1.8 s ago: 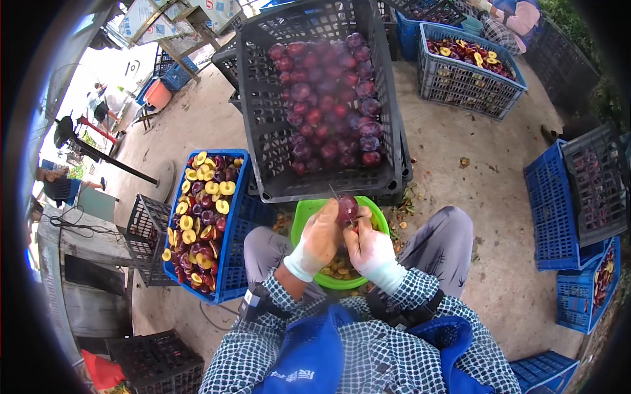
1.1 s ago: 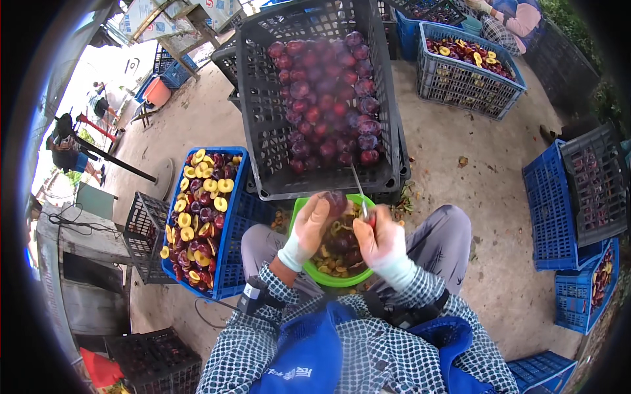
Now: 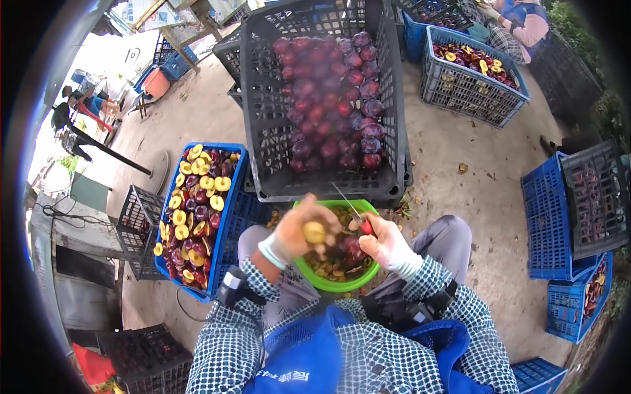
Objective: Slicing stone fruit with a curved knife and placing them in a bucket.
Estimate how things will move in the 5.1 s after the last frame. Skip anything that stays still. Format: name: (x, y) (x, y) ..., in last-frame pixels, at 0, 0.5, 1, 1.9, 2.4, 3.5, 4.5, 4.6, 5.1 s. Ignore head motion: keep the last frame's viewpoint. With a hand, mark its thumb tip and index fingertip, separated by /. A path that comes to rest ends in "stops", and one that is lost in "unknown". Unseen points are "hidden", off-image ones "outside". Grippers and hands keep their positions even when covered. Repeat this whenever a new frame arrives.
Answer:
curved knife with red handle: (356, 214) (402, 175) (368, 185) (350, 218) (357, 210) (353, 226) (338, 241) (335, 257) (365, 194)
dark red plum: hidden hidden (347, 205) (342, 225) (333, 204) (341, 210) (352, 249) (352, 257) (347, 226)
left hand: (312, 192)/(333, 217) (331, 154)/(331, 139) (343, 209)/(351, 188) (332, 216)/(349, 218) (326, 206)/(336, 191) (341, 218)/(339, 199) (344, 223)/(366, 241) (347, 233)/(366, 248) (317, 211)/(345, 243)
right hand: (366, 223)/(359, 219) (392, 188)/(385, 190) (358, 203)/(360, 195) (353, 234)/(360, 231) (358, 228)/(361, 227) (348, 234)/(358, 230) (340, 260)/(351, 240) (340, 271)/(348, 253) (364, 208)/(353, 211)

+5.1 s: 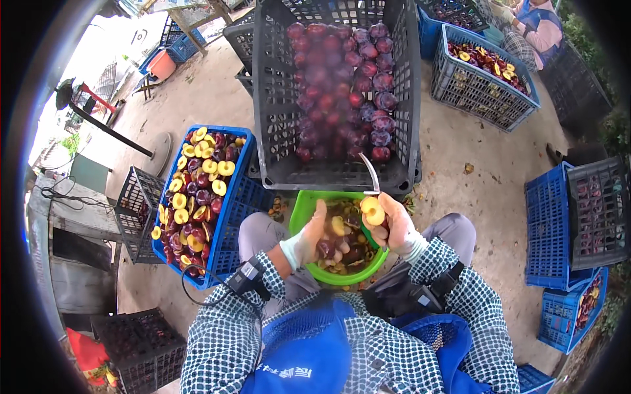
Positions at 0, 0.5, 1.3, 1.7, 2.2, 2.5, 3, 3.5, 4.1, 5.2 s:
curved knife with red handle: (376, 187) (389, 180) (429, 159) (393, 180) (362, 216) (360, 220) (360, 214) (381, 200) (361, 225) (364, 212)
purple plum: hidden hidden hidden (359, 193) (343, 223) (342, 226) (349, 219) (355, 214) (351, 215) (354, 204)
left hand: (324, 201)/(351, 236) (223, 148)/(222, 147) (367, 132)/(363, 121) (340, 179)/(355, 175) (328, 215)/(342, 195) (326, 220)/(347, 206) (342, 208)/(359, 204) (348, 216)/(353, 196) (340, 211)/(349, 195) (354, 223)/(352, 201)
right hand: (374, 202)/(362, 204) (376, 199)/(374, 198) (416, 173)/(410, 170) (390, 194)/(383, 192) (367, 233)/(367, 226) (359, 237)/(366, 231) (365, 232)/(363, 236) (374, 217)/(371, 208) (357, 238)/(364, 229) (362, 230)/(361, 224)

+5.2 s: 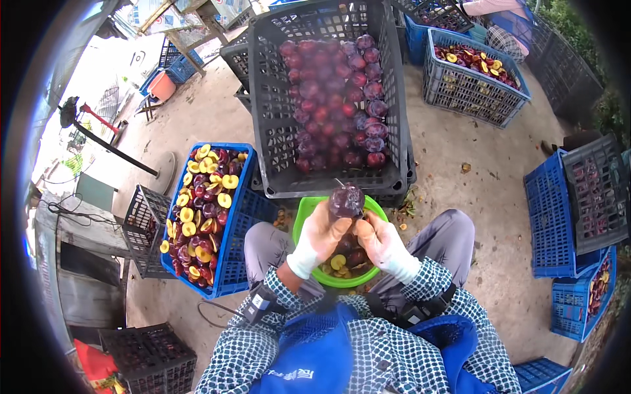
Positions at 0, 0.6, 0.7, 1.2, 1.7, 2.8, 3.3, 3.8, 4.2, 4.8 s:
curved knife with red handle: (357, 210) (358, 218) (358, 218) (361, 214) (380, 189) (412, 160) (374, 192) (380, 193) (361, 205) (357, 211)
purple plum: (346, 202) (349, 205) (347, 205) (361, 230) (356, 226) hidden hidden hidden hidden hidden
purple plum: hidden hidden hidden hidden hidden (370, 148) (357, 206) (350, 212) stops
dark red plum: hidden hidden hidden hidden hidden (354, 169) (343, 235) (332, 240) (335, 241) (340, 242)
left hand: (347, 219)/(345, 201) (353, 213)/(344, 190) (349, 211)/(343, 190) (358, 225)/(366, 217) (335, 211)/(346, 231) (357, 139)/(379, 147) (336, 192)/(359, 193) (332, 203)/(355, 204) (329, 203)/(357, 210) (336, 202)/(352, 201)
right hand: (356, 226)/(356, 222) (354, 228)/(352, 227) (355, 229)/(359, 223) (344, 249)/(360, 225) (381, 200)/(362, 203) (396, 178)/(398, 169) (361, 216)/(378, 187) (376, 209)/(378, 204) (364, 220)/(370, 220) (357, 222)/(365, 225)

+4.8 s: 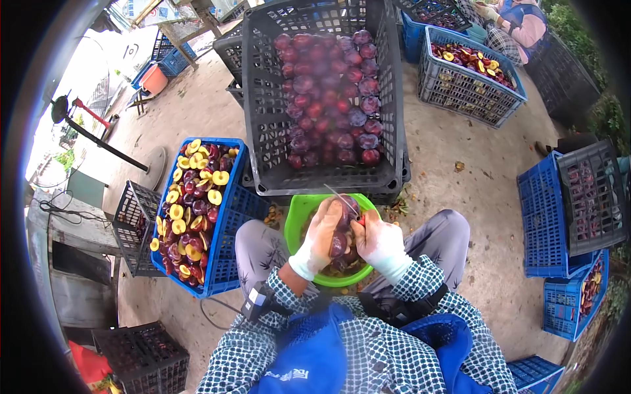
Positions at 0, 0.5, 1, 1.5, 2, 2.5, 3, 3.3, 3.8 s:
curved knife with red handle: (353, 212) (349, 214) (347, 214) (352, 217) (352, 219) (365, 195) (339, 245) (369, 194) (329, 214)
purple plum: (344, 212) (331, 203) (340, 207) (338, 202) (338, 203) (345, 223) (347, 246) (351, 233) hidden
dark red plum: (336, 243) (323, 237) (327, 237) (332, 236) (332, 239) (331, 257) (333, 271) (326, 268) (314, 264)
left hand: (333, 203)/(349, 201) (325, 202)/(336, 191) (330, 203)/(345, 197) (336, 205)/(340, 189) (345, 215)/(338, 191) (335, 221)/(347, 217) (346, 233)/(361, 239) (336, 225)/(355, 252) (317, 221)/(342, 235)
right hand: (353, 223)/(361, 226) (351, 230)/(357, 227) (348, 229)/(355, 228) (348, 228)/(357, 225) (349, 229)/(353, 229) (359, 213)/(366, 202) (337, 253)/(342, 242) (355, 223)/(347, 223) (335, 226)/(332, 219)

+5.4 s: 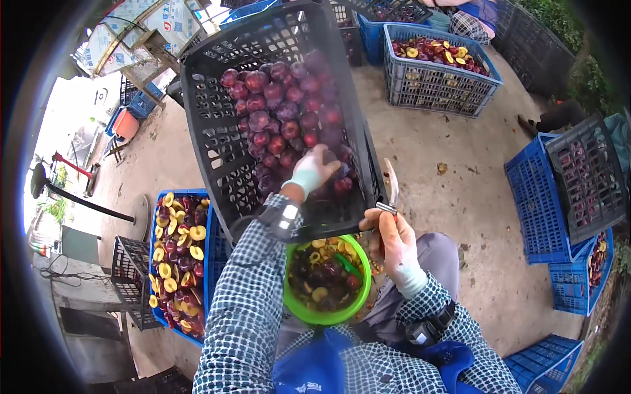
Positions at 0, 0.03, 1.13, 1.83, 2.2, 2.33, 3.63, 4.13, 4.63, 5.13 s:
curved knife with red handle: (391, 200) (390, 202) (355, 253) (327, 260) (321, 280) (325, 280) hidden (344, 252) (338, 292) (368, 236)
purple plum: hidden hidden (313, 254) (307, 270) (305, 269) (311, 273) (307, 265) (331, 280) (336, 293) (332, 271)
left hand: (338, 158)/(327, 150) (335, 157)/(329, 152) (299, 260)/(314, 230) (290, 270)/(302, 246) (293, 274)/(303, 249) (298, 276)/(307, 250) (302, 270)/(311, 246) (324, 278)/(326, 263) (321, 277)/(346, 281) (295, 263)/(327, 259)
right hand: (381, 216)/(369, 218) (380, 218)/(370, 218) (356, 260)/(350, 280) (334, 281)/(334, 274) (325, 294)/(331, 290) (323, 293)/(329, 286) (324, 288)/(323, 282) (329, 275)/(340, 259) (330, 304)/(331, 288) (367, 248)/(349, 250)

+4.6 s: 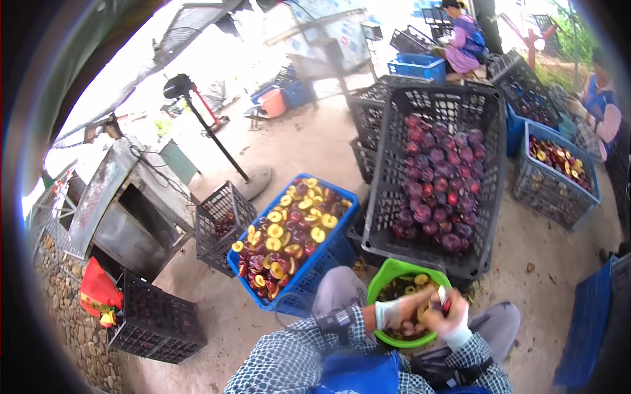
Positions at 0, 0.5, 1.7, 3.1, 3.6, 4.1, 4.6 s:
curved knife with red handle: (444, 299) (479, 271) (493, 268) (451, 278) (455, 276) (467, 273) (439, 287)
purple plum: (437, 304) (442, 288) hidden hidden hidden hidden hidden
left hand: (431, 289)/(443, 303) (419, 271)/(441, 279) (447, 244)/(442, 232) (440, 273)/(447, 269) (448, 271)/(450, 272) (436, 272)/(447, 274) (425, 269)/(437, 260)
right hand: (434, 305)/(439, 296) (474, 279)/(461, 277) (483, 273)/(474, 274) (447, 289)/(449, 292) (449, 290)/(446, 297) (453, 284)/(450, 279) (435, 300)/(438, 296)

